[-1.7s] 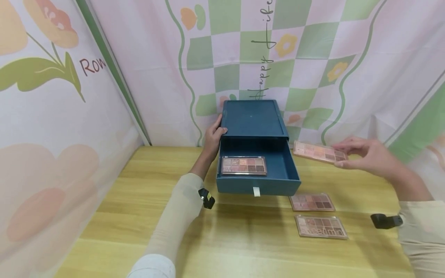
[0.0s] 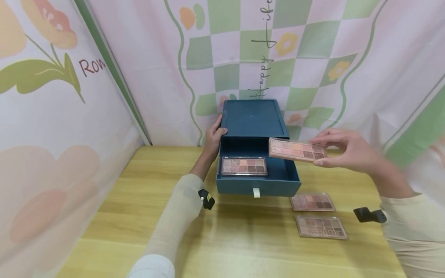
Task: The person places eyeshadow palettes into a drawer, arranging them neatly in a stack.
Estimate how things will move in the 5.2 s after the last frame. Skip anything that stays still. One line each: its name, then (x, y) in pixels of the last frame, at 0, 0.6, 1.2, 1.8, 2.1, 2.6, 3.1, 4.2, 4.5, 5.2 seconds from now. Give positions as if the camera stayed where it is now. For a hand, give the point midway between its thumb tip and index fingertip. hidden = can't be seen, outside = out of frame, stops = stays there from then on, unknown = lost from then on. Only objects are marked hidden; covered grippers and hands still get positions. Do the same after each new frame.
pink and brown eyeshadow palette: (297, 151) (285, 150) (274, 151) (268, 151) (264, 152) (258, 154) (250, 159) (245, 163) stops
right hand: (322, 154) (310, 153) (298, 154) (291, 154) (287, 154) (279, 155) (271, 158) (266, 165) (268, 161) (300, 156)

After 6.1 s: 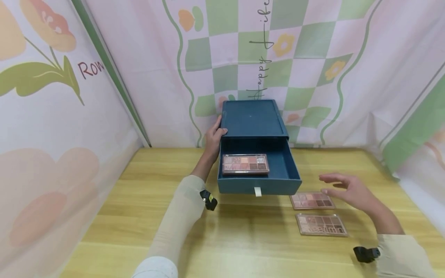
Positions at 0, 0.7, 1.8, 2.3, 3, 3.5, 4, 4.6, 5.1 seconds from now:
rosy pink eyeshadow palette: (312, 201) (312, 201) (312, 199) (313, 189) (321, 177) (321, 164) (322, 154) (293, 151) (264, 152)
right hand: (331, 184) (328, 199) (329, 200) (332, 190) (339, 177) (344, 167) (346, 157) (316, 153) (285, 154)

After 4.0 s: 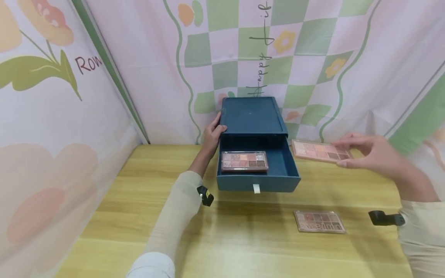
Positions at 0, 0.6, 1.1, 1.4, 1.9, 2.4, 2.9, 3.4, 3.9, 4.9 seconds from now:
rosy pink eyeshadow palette: (321, 152) (293, 149) (264, 149) (251, 152) (244, 157) stops
right hand: (345, 155) (315, 151) (285, 152) (270, 153) (263, 156) (269, 152) (301, 155) (337, 171) (347, 196) (338, 223)

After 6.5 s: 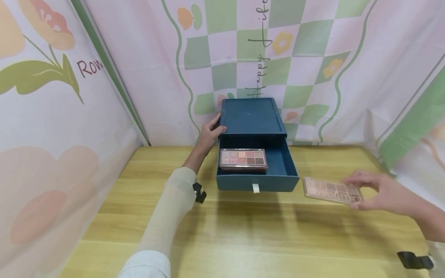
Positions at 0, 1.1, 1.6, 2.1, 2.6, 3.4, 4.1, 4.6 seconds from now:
beige eyeshadow palette with lettering: (332, 192) (310, 158) (274, 152) (248, 154) (244, 154) stops
right hand: (356, 194) (333, 161) (296, 155) (267, 155) (263, 155) (292, 158) (273, 194) (256, 189)

